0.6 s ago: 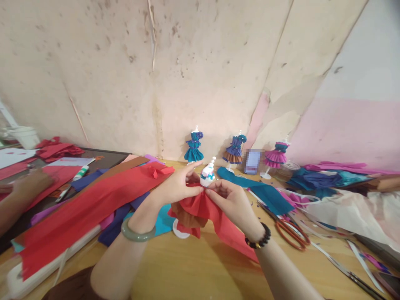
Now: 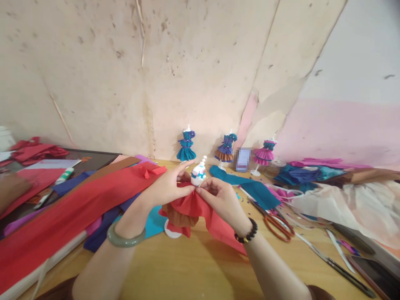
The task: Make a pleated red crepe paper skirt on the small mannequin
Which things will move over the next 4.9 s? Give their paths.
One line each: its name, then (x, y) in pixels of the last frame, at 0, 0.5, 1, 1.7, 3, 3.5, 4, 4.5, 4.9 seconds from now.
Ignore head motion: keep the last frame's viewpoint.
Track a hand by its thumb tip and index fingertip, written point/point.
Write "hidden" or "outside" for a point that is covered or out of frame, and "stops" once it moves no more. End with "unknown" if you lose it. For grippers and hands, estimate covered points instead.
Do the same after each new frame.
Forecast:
red crepe paper strip: (211, 218) (213, 218) (210, 219) (213, 218) (208, 214) (205, 210) (206, 186) (193, 189) (197, 192)
left hand: (195, 188)/(197, 161) (192, 188)/(196, 162) (196, 189)/(199, 161) (194, 186)/(197, 162) (195, 188)/(199, 164) (199, 186)/(199, 163) (193, 175)/(185, 153) (188, 170)/(184, 157) (190, 171)/(185, 154)
right hand: (197, 188)/(200, 192) (196, 192)/(200, 195) (194, 191)/(200, 196) (198, 189)/(198, 193) (199, 189)/(198, 194) (199, 187)/(199, 192) (197, 193)/(197, 178) (196, 203)/(189, 206) (210, 192)/(200, 190)

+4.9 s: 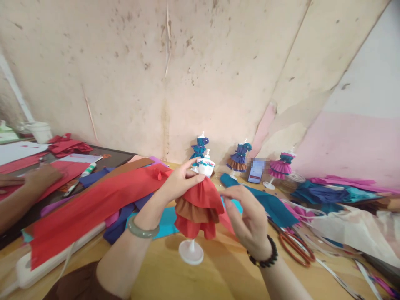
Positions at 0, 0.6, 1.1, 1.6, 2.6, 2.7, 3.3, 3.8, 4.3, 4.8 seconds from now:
small white mannequin with red and brown tiered skirt: (198, 208) (207, 213) (213, 218) (208, 215) (206, 211) (207, 211) (206, 212) stops
red crepe paper strip: (211, 197) (219, 212) (220, 215) (220, 216) (226, 214) (228, 215) (222, 216) stops
left hand: (206, 175)/(201, 159) (214, 191)/(208, 163) (215, 196)/(214, 176) (213, 197)/(216, 172) (212, 196)/(212, 168) (212, 195)/(214, 175) stops
right hand: (226, 198)/(217, 194) (215, 193)/(213, 191) (215, 195)/(212, 192) (215, 197)/(213, 192) (219, 196)/(221, 202) (219, 196)/(220, 202) (217, 197)/(216, 199) (215, 199)/(210, 201) (215, 199)/(209, 200) (216, 198)/(209, 197)

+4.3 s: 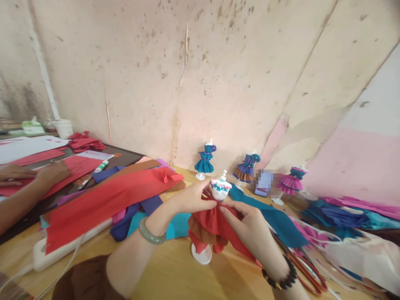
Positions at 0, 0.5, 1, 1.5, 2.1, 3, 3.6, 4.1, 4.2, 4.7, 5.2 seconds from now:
red crepe paper strip: (226, 227) (225, 227) (224, 228) (227, 228) (229, 229) (233, 230) stops
right hand: (221, 206)/(214, 207) (221, 206)/(215, 205) (221, 207)/(215, 206) (220, 206)/(215, 208) (223, 203)/(220, 209) (224, 204)/(226, 212) (223, 204)/(225, 212) (226, 204)/(224, 210) (227, 204)/(223, 209) (226, 205)/(221, 208) (226, 204)/(224, 210)

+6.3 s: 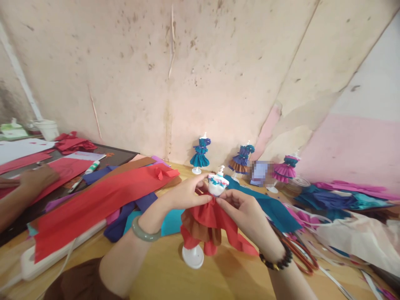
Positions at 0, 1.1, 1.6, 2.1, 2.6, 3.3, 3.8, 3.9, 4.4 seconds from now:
left hand: (213, 199)/(218, 177) (211, 197)/(216, 177) (211, 199)/(217, 177) (212, 198)/(218, 176) (217, 198)/(219, 179) (213, 192)/(203, 161) stops

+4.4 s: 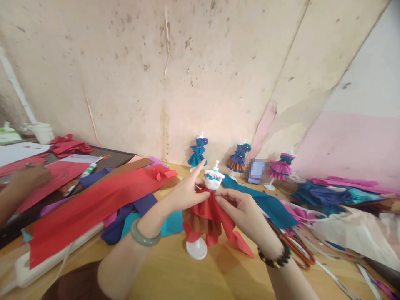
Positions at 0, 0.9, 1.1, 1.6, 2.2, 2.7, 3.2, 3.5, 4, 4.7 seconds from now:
left hand: (210, 194)/(203, 160) (211, 195)/(205, 161) (211, 195)/(206, 161) (210, 195)/(206, 161) (210, 196)/(206, 160) (208, 196)/(206, 160) (210, 195)/(206, 160) (209, 195)/(207, 160) (210, 195)/(209, 161) (210, 197)/(213, 163)

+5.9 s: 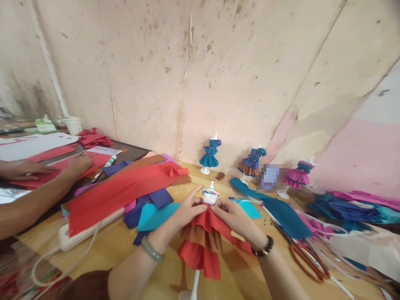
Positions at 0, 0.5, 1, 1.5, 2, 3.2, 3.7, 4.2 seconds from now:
red crepe paper strip: (220, 226) (221, 225) (221, 227) (222, 226) (224, 228) (226, 231) stops
right hand: (209, 206)/(216, 215) (213, 202)/(218, 215) (207, 207)/(211, 210) (210, 205)/(209, 211) (210, 205)/(212, 212) (210, 206)/(214, 214) stops

